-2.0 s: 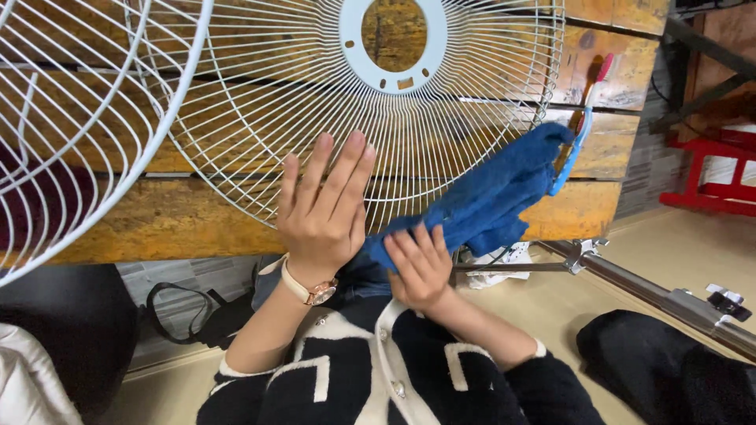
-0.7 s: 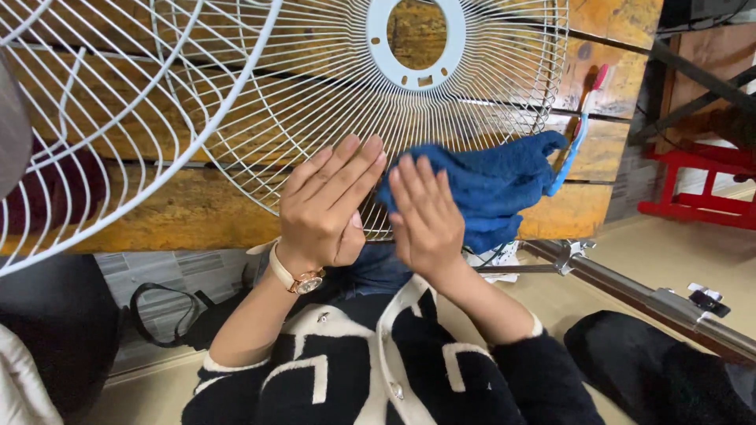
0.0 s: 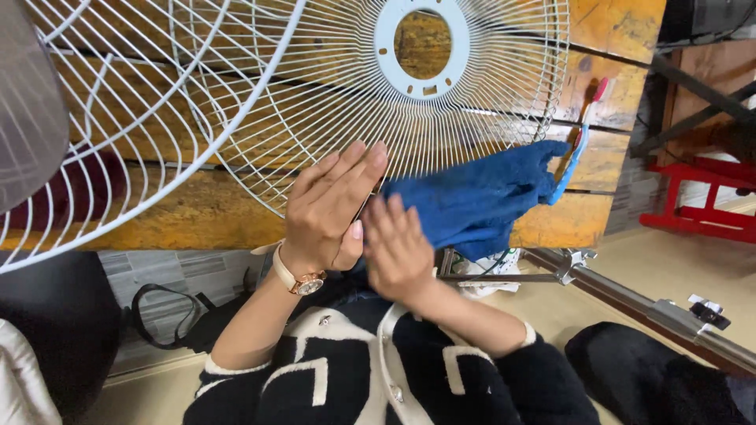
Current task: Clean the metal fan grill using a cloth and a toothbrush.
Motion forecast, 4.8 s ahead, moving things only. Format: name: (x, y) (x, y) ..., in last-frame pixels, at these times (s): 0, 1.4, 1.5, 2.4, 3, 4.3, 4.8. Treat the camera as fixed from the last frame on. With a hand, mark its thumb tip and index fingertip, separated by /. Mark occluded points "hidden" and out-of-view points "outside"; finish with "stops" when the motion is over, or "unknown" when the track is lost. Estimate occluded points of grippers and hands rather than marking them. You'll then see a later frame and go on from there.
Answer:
blue cloth: (472, 201) (456, 210) (459, 211) (451, 200) (451, 204) (457, 187) (455, 188)
left hand: (363, 226)/(391, 155) (330, 168)/(342, 132) (332, 159)/(339, 135) (297, 160)/(328, 132) (288, 163)/(327, 134) (295, 166)/(333, 131) (297, 167)/(336, 136)
right hand: (367, 245)/(363, 210) (335, 273)/(335, 240) (340, 270)/(338, 237) (308, 274)/(322, 211) (308, 270)/(316, 206) (350, 220)/(351, 218) (343, 220)/(347, 215)

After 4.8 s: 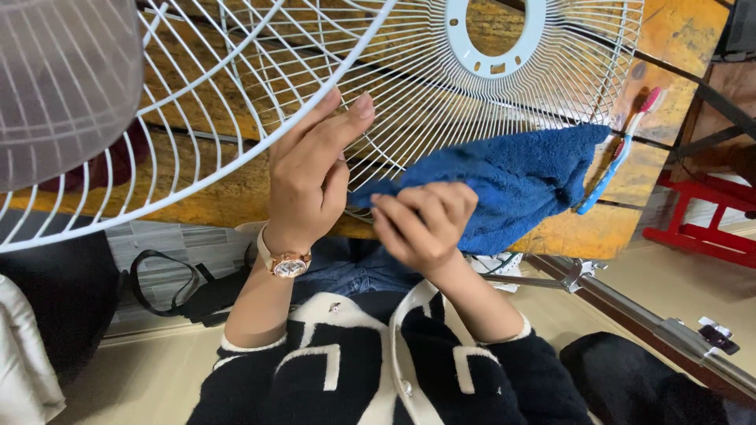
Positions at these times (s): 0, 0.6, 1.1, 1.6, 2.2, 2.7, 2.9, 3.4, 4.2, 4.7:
blue cloth: (496, 183) (498, 187) (499, 187) (504, 178) (499, 189) (501, 185) (501, 186) (499, 186) (511, 199) (587, 216)
white wire fan grill with center ring: (472, 53) (470, 54) (469, 54) (465, 55) (470, 57) (464, 58) (465, 55) (464, 56) (468, 60) (457, 49)
left hand: (331, 142)/(380, 113) (336, 145)/(381, 116) (333, 146)/(381, 112) (331, 145)/(377, 113) (334, 149)/(382, 116) (330, 148)/(378, 115) (329, 147)/(377, 113) (327, 147)/(375, 113) (331, 148)/(379, 115) (393, 169)/(383, 120)
right hand: (372, 205)/(375, 199) (370, 208)/(374, 207) (368, 208)/(373, 205) (485, 205)/(475, 199) (374, 210)/(376, 194) (401, 200)/(411, 199) (374, 205)/(379, 194) (368, 205)/(372, 199) (528, 159)/(523, 158) (677, 300)/(709, 270)

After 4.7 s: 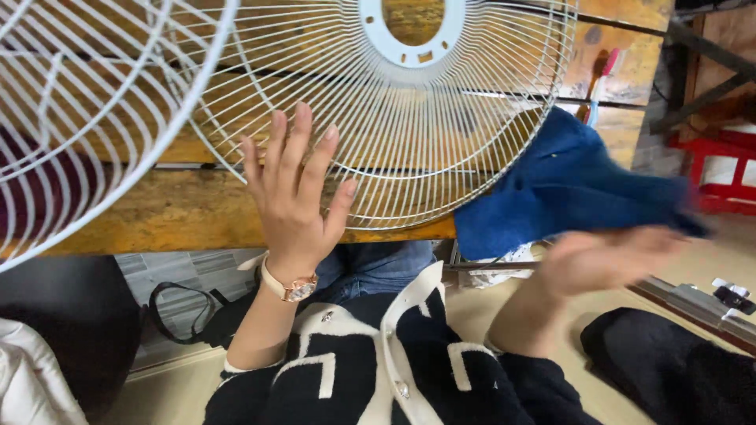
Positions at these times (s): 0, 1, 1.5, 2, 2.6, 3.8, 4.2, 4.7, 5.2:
blue cloth: (561, 189) (477, 195) (476, 192) (471, 184) (502, 188) (501, 183) (513, 179) (525, 193) (508, 188)
left hand: (358, 172)/(338, 128) (357, 168)/(357, 126) (359, 194)/(355, 128) (358, 202)/(353, 125) (360, 175)/(351, 130) (427, 220)/(413, 157) (417, 228)/(417, 160) (443, 218)/(416, 152) (315, 194)/(270, 63)
right hand: (659, 260)/(686, 226) (386, 241)/(382, 232) (375, 239)/(368, 226) (357, 224)/(351, 217) (548, 213)/(544, 206) (417, 189)/(417, 186) (450, 199)/(449, 202) (589, 195)/(595, 189) (552, 192)/(556, 186)

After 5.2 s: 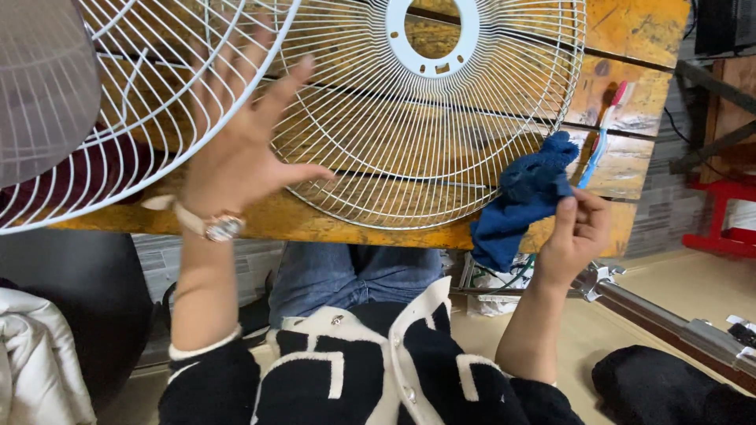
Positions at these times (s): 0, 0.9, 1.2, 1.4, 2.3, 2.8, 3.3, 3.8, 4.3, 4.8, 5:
blue cloth: (526, 195) (552, 201) (532, 180) (504, 204) (518, 164) (508, 180) (497, 196) (487, 198) (481, 195) (516, 188) (578, 208)
white wire fan grill with center ring: (416, 53) (432, 63) (432, 62) (435, 67) (442, 57) (437, 55) stops
left hand: (340, 183)/(312, 58) (411, 206)/(340, 131) (424, 223)/(363, 159) (394, 220)/(366, 170) (398, 223)/(379, 175) (393, 217)/(356, 166) (389, 208)/(354, 163) (372, 200)/(356, 165) (360, 198)/(358, 166) (387, 215)/(359, 168) (368, 210)/(326, 162)
right hand: (569, 200)/(574, 194) (594, 215)/(608, 213) (474, 207)/(469, 189) (405, 258)/(388, 240) (441, 164)/(427, 140) (426, 204)/(412, 182) (399, 235)/(387, 216) (386, 237)/(377, 221) (379, 227)/(370, 207) (555, 190)/(558, 188) (705, 220)/(701, 221)

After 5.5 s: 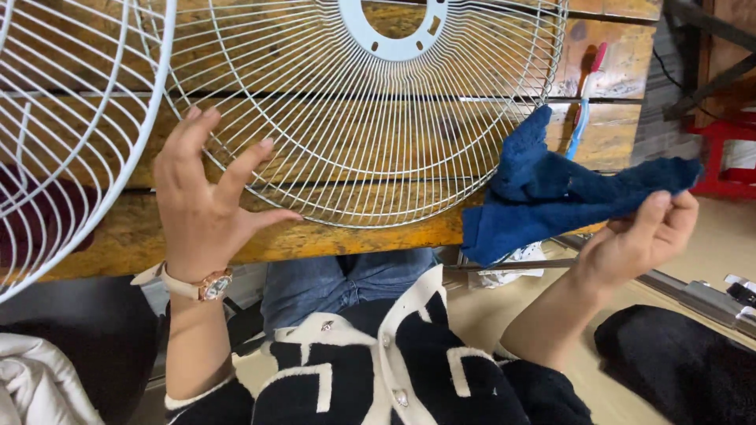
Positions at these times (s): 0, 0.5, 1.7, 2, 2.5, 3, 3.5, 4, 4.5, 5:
blue cloth: (555, 191) (534, 186) (495, 185) (483, 159) (514, 186) (596, 244) (546, 204) (483, 178) (488, 182) (489, 195)
white wire fan grill with center ring: (378, 47) (383, 48) (378, 57) (376, 56) (439, 48) (618, 81) (524, 46) (402, 58) stops
left hand: (309, 206)/(268, 128) (321, 207)/(258, 168) (354, 188)/(366, 140) (349, 183)/(361, 135) (396, 174)/(404, 132) (529, 170)/(559, 142) (454, 161)/(475, 132) (358, 179)/(373, 140) (357, 176)/(374, 146) (354, 180)/(373, 151)
right hand: (664, 193)/(663, 190) (586, 177)/(593, 171) (400, 261)/(411, 229) (383, 221)/(397, 164) (413, 245)/(438, 198) (492, 259)/(531, 232) (444, 240)/(484, 205) (384, 218)/(417, 165) (388, 229)/(417, 181) (383, 272)/(404, 229)

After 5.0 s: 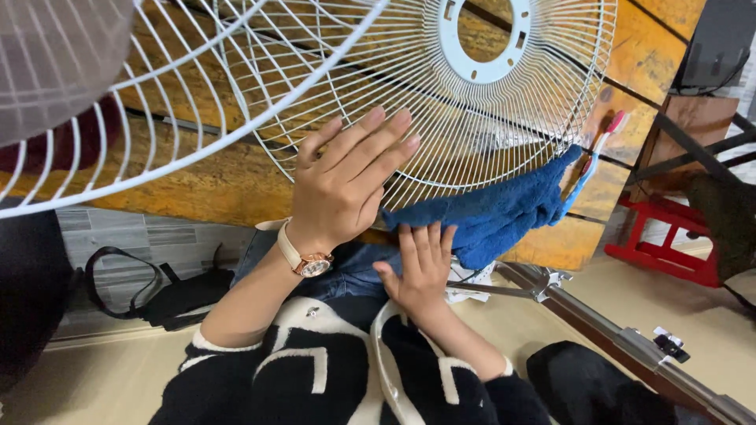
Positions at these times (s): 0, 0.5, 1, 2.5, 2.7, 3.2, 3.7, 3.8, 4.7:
blue cloth: (496, 210) (488, 210) (486, 207) (538, 181) (561, 176) (585, 182) (589, 56) (588, 50) (613, 178)
left hand: (393, 161)/(421, 137) (387, 179)/(415, 133) (381, 179)/(408, 128) (396, 184)/(420, 142) (400, 174)/(419, 142) (395, 161)/(412, 132) (398, 164)/(416, 135) (395, 165)/(415, 133) (373, 202)/(382, 167)
right hand: (375, 262)/(404, 224) (356, 258)/(388, 220) (350, 254)/(383, 201) (480, 209)/(509, 156) (516, 188)/(560, 153) (687, 166)/(671, 143) outside outside outside

